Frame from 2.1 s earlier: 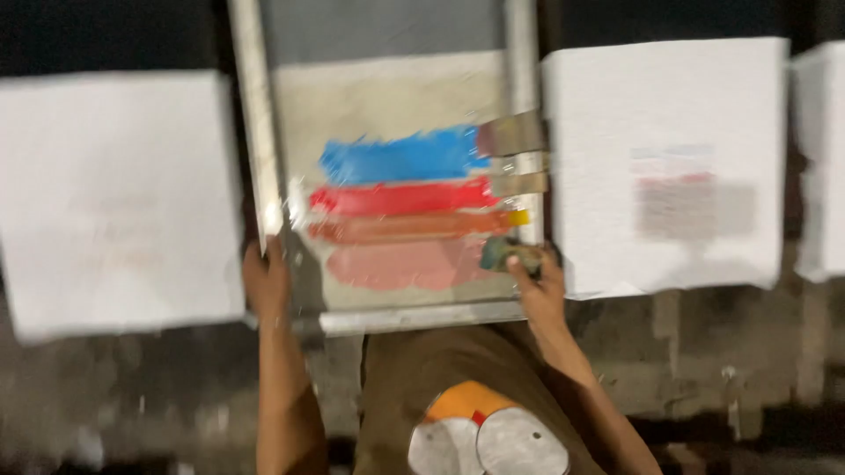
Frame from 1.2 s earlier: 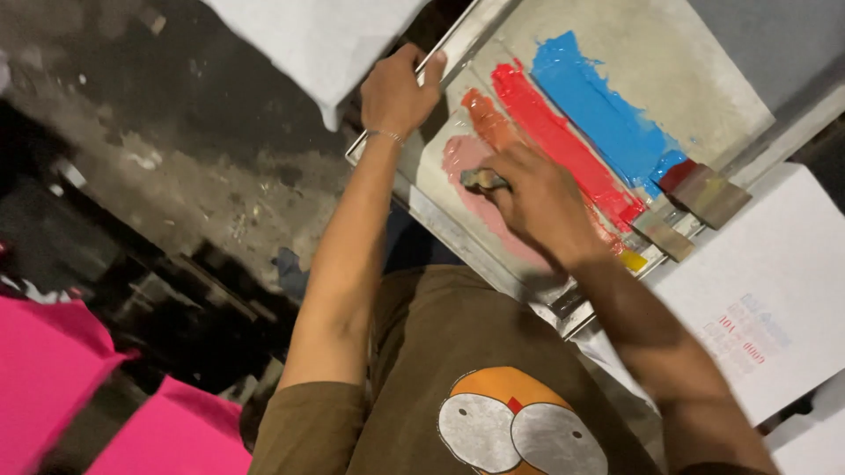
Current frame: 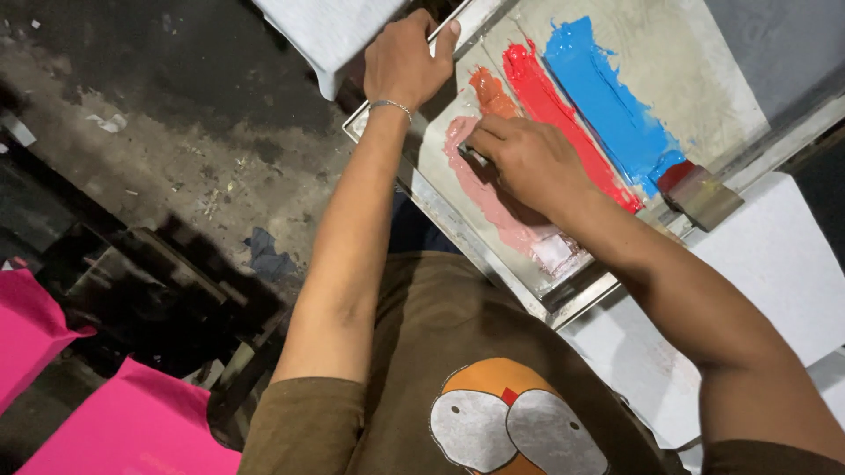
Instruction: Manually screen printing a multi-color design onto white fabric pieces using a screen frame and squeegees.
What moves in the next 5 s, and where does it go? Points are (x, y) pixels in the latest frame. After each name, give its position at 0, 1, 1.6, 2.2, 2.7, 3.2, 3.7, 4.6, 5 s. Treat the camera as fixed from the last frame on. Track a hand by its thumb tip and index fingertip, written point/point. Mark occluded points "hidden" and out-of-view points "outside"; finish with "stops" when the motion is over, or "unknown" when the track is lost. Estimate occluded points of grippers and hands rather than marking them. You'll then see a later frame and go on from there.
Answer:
metal screen printing frame: (627, 79) (631, 84) (634, 104) (599, 106) (605, 121) (647, 112) (634, 99) (627, 101) (634, 105)
green-bladed squeegee: (474, 153) (485, 163) (594, 249) (592, 289) (580, 299) stops
small yellow squeegee: (605, 260) (605, 260) (605, 260) (605, 260) (620, 275) (576, 170) (512, 154) (500, 138) (570, 220)
left hand: (452, 25)/(426, 50) (452, 27)/(428, 45) (455, 21)/(431, 38) (441, 40)/(419, 60) (436, 57)/(413, 79) (448, 63)/(429, 74) (450, 53)/(427, 73) (440, 52)/(418, 73) (443, 50)/(422, 73)
right hand: (494, 157)/(472, 142) (495, 162)/(483, 154) (583, 257)/(590, 241) (598, 287)/(620, 295) (589, 263)/(597, 275) (545, 171)/(550, 165) (527, 149)/(521, 161) (509, 130)/(506, 144) (581, 224)/(570, 237)

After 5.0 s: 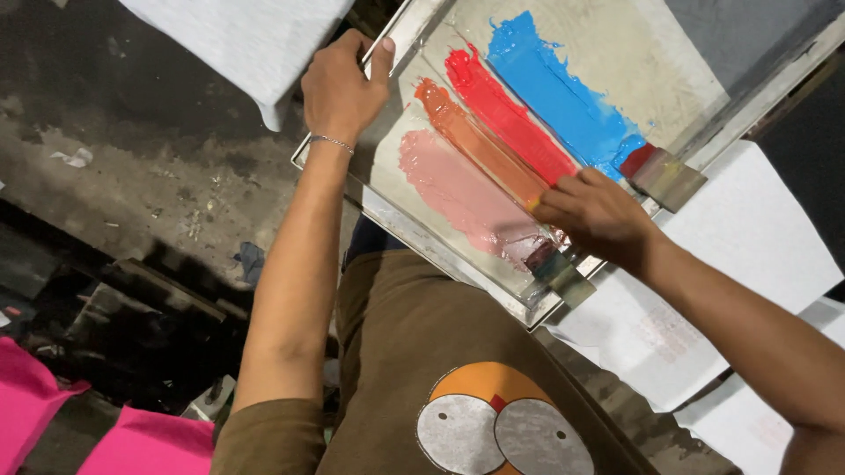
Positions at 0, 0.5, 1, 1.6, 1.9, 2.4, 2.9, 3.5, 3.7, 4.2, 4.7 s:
metal screen printing frame: (591, 73) (586, 74) (587, 79) (573, 102) (567, 97) (574, 96) (590, 100) (607, 70) (606, 65) (598, 68) (596, 70)
small yellow squeegee: (537, 203) (457, 128) (544, 193) (588, 252) (591, 259) (592, 251) stops
narrow beige squeegee: (645, 220) (645, 220) (645, 220) (645, 220) (645, 220) (635, 226) (603, 200) (495, 96) (485, 90) (546, 154) (533, 128)
left hand: (384, 39)/(369, 65) (381, 43)/(365, 67) (384, 36)/(368, 54) (380, 52)/(370, 75) (377, 66)/(367, 89) (377, 60)/(364, 88) (389, 64)/(380, 84) (407, 57)/(392, 72) (404, 52)/(389, 68) (400, 45)/(381, 63) (394, 44)/(375, 70)
right hand: (552, 202)/(543, 217) (465, 112)/(466, 125) (551, 185)/(552, 202) (575, 260)/(589, 251) (579, 262)/(596, 263) (601, 221)/(616, 234) (575, 193)/(588, 196) (504, 101)/(490, 90) (509, 88)/(489, 90) (560, 161)/(542, 157) (530, 127)/(527, 126)

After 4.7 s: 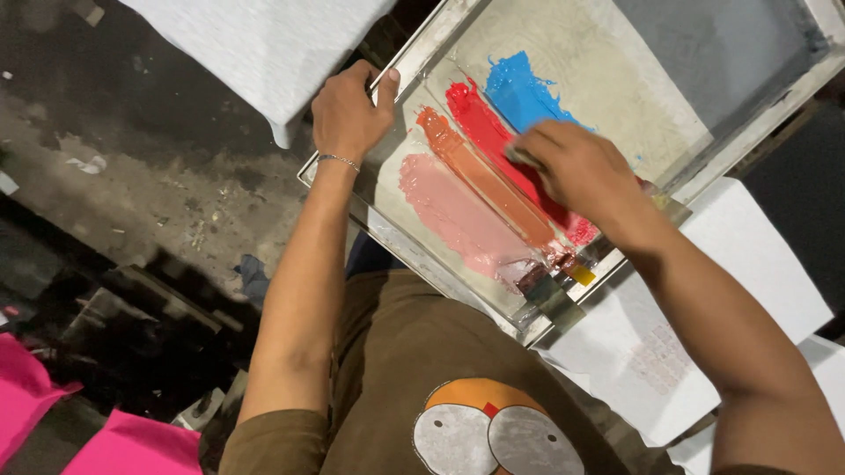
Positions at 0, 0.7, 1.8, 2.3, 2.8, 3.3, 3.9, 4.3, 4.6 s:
metal screen printing frame: (585, 103) (583, 104) (544, 109) (520, 100) (544, 127) (579, 133) (573, 117) stops
narrow beige squeegee: (520, 154) (543, 190) (595, 247) (602, 256) stops
wide red-bladed squeegee: (667, 207) (667, 207) (667, 207) (667, 207) (640, 215) (574, 120) (554, 148) (608, 182) (510, 103)
left hand: (392, 71)/(374, 94) (388, 67)/(368, 90) (363, 70)/(351, 81) (332, 71)/(322, 94) (368, 100)/(357, 114) (387, 102)/(374, 118) (384, 90)/(370, 103) (379, 85)/(365, 96) (378, 88)/(366, 103)
right hand: (520, 154)/(518, 153) (576, 201)/(543, 196) (581, 241)/(602, 243) (611, 241)/(638, 258) (619, 218)/(642, 229) (559, 136)/(552, 115) (580, 164)/(558, 153) (624, 183)/(591, 187) (531, 106)/(516, 103)

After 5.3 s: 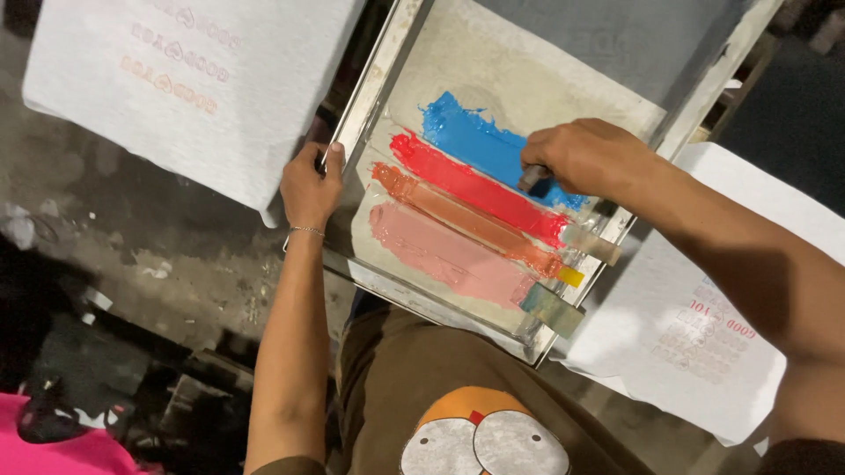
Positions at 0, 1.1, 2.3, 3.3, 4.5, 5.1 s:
metal screen printing frame: (518, 125) (526, 129) (340, 43) (329, 51) (345, 62) (343, 64)
green-bladed squeegee: (552, 310) (547, 313) (353, 208) (325, 207) stops
small yellow squeegee: (566, 274) (563, 277) (363, 172) (331, 169) stops
narrow beige squeegee: (591, 244) (589, 246) (377, 134) (350, 137) stops
wide red-bladed squeegee: (535, 175) (643, 175) (405, 63) (207, 39) (208, 42) (288, 79)
left hand: (336, 143)/(332, 166) (341, 144)/(339, 157) (174, 61)/(182, 84) (170, 69)/(180, 93) (162, 75)/(171, 96) (156, 70)/(165, 94)
right hand: (566, 177)/(546, 179) (659, 175)/(661, 170) (434, 83)/(450, 78) (294, 52)/(282, 58) (300, 64)/(285, 69) (351, 87)/(352, 102)

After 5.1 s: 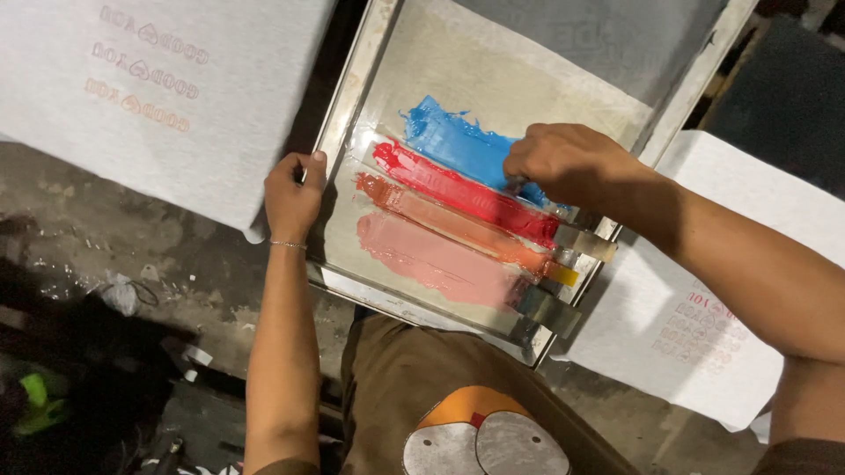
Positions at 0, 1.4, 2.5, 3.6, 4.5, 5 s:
metal screen printing frame: (502, 129) (501, 111) (509, 111) (507, 101) (504, 100) (504, 93)
narrow beige squeegee: (585, 243) (585, 243) (417, 160) (425, 176) (549, 192) (594, 213)
wide red-bladed squeegee: (518, 185) (615, 176) (611, 167) stops
left hand: (318, 152)/(319, 171) (326, 128)/(327, 150) (337, 132)/(336, 154) (323, 126)/(322, 147) (323, 117)/(324, 139) (325, 112)/(326, 134)
right hand: (531, 162)/(529, 177) (616, 190)/(639, 203) (456, 157)/(444, 148) (457, 159)/(440, 161) (559, 183)/(547, 177) (583, 203)/(617, 201)

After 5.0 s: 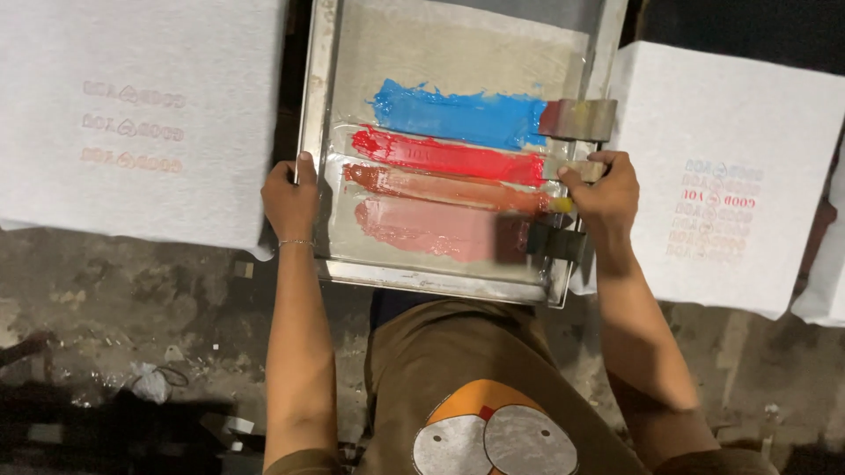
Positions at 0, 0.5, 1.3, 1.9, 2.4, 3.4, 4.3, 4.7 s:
metal screen printing frame: (459, 92) (458, 91) (469, 82) (469, 67) (475, 70) (476, 71) stops
small yellow squeegee: (558, 205) (563, 204) (461, 168) (391, 171) (469, 182) (485, 181) (449, 187) (492, 189)
left hand: (303, 155)/(308, 176) (306, 154)/(311, 176) (328, 146)/(329, 165) (329, 139)/(329, 168) (320, 141)/(320, 170) stops
right hand: (563, 170)/(595, 159) (557, 208)/(575, 216) (480, 168)/(486, 160) (405, 150)/(399, 166) (475, 182)/(489, 184) (504, 156)/(509, 182) (450, 179)/(470, 182) (510, 179)/(492, 194)

